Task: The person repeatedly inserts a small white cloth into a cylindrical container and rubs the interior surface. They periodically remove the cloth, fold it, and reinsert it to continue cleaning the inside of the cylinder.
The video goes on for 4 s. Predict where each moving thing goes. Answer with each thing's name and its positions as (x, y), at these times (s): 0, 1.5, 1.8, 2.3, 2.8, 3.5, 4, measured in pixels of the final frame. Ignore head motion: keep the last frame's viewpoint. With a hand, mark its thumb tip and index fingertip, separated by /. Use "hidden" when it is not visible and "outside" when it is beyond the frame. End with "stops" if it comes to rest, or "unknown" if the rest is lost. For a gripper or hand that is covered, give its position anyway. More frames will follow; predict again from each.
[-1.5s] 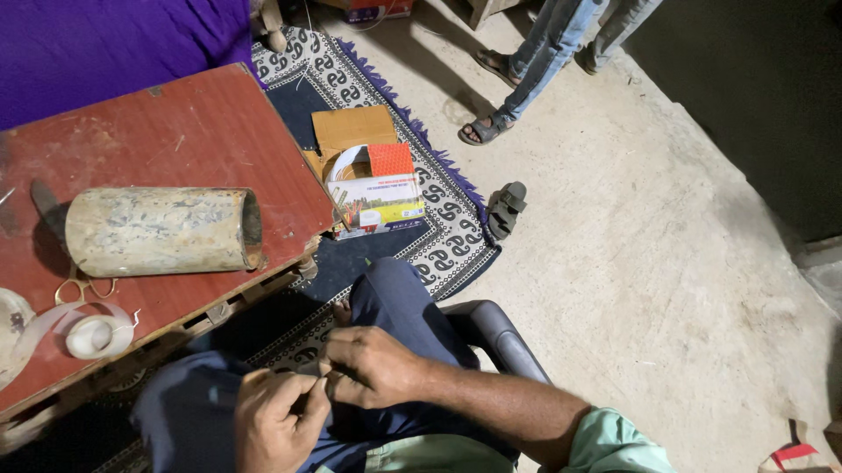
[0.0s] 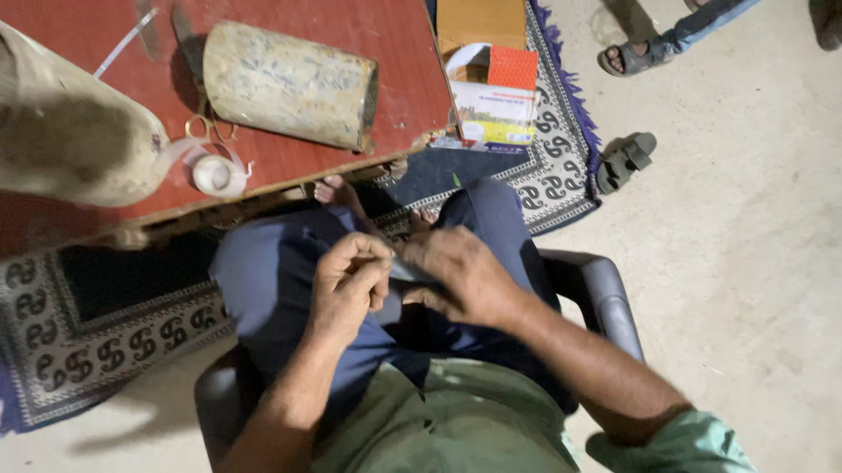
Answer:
worn metal cylinder: (289, 85) (277, 105) (266, 128) (278, 119) (274, 122) stops
small dark cleaning cloth: (405, 272) (348, 140) (337, 147) (329, 155) (332, 154) (333, 156) (340, 150)
left hand: (386, 262)/(386, 259) (187, 88)/(174, 80) (162, 127)/(165, 129) (178, 116)/(189, 111) (171, 119)/(184, 112) stops
right hand: (412, 297)/(406, 251) (353, 153)/(347, 143) (344, 162)/(334, 147) (345, 178)/(336, 172) (337, 169)/(332, 147) (343, 171)/(342, 166) (346, 169)/(347, 166)

